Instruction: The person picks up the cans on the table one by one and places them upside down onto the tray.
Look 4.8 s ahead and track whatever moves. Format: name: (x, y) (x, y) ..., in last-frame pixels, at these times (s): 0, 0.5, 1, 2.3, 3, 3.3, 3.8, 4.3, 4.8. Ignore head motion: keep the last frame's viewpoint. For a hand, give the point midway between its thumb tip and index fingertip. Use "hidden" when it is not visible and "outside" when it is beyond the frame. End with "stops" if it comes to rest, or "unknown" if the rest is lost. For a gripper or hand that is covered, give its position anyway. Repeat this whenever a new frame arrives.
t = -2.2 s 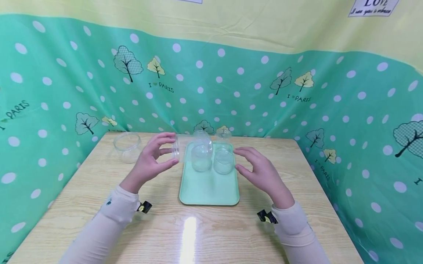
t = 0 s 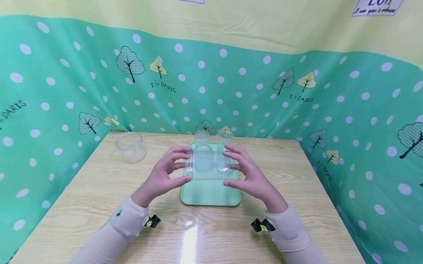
slim clear plastic can: (208, 165) (209, 165) (209, 165) (214, 163) (216, 161) (216, 160) (217, 162) (218, 166) (218, 171)
left hand: (186, 170) (187, 169) (187, 168) (188, 166) (185, 162) (181, 163) (190, 182) (195, 194) (197, 200)
right hand: (222, 169) (221, 169) (223, 169) (230, 165) (228, 163) (226, 160) (223, 159) (219, 164) (216, 167)

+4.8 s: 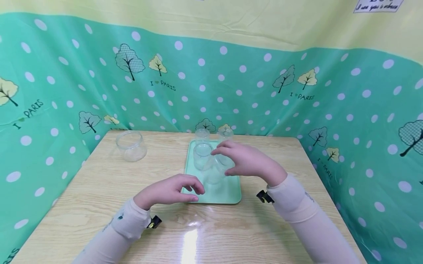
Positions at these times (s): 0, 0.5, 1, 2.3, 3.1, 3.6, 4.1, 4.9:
slim clear plastic can: (218, 169) (220, 174) (221, 177) (225, 179) stops
right hand: (216, 165) (218, 169) (219, 172) (222, 175) (220, 174) (220, 175) (220, 175) (215, 169)

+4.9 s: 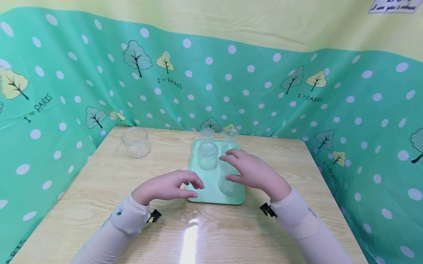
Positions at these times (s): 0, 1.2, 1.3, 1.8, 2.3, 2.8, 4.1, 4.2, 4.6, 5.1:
left hand: (198, 195) (197, 194) (197, 194) (198, 194) (201, 193) (201, 183) (189, 168) (189, 166) (186, 160) (177, 155)
right hand: (221, 169) (225, 172) (226, 172) (224, 174) (224, 175) (226, 173) (228, 171) stops

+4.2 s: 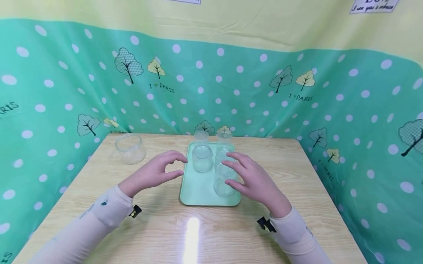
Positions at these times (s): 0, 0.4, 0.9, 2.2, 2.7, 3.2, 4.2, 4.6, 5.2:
wide clear plastic can: (131, 149) (131, 149) (131, 149) (131, 149) (131, 149) (131, 149) (132, 149) (133, 148) (139, 142)
left hand: (182, 170) (180, 163) (171, 159) (143, 146) (136, 145) (132, 146) (130, 148) (131, 147) (136, 139)

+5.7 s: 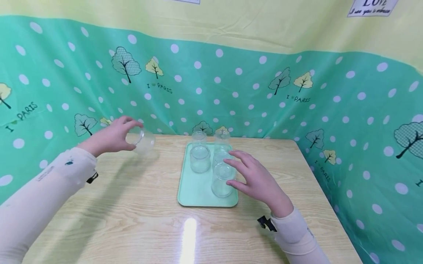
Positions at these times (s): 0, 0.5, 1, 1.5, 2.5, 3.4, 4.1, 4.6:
wide clear plastic can: (140, 139) (142, 137) (144, 134) (152, 137) (166, 142) (175, 153) (183, 162) (188, 166)
left hand: (135, 138) (135, 134) (135, 133) (142, 138) (151, 145) (158, 159) (166, 167) (171, 172)
right hand: (224, 173) (224, 172) (224, 172) (226, 170) (227, 168) stops

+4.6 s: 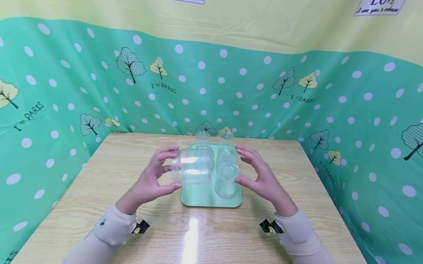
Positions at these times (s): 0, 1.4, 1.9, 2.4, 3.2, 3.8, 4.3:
wide clear plastic can: (192, 166) (203, 177) (203, 177) (203, 176) (203, 174) (203, 171) (201, 167)
left hand: (175, 172) (187, 182) (186, 181) (186, 179) (185, 177) (180, 171) (171, 162)
right hand: (234, 166) (219, 183) (217, 184) (215, 183) (215, 181) (214, 178) (209, 173)

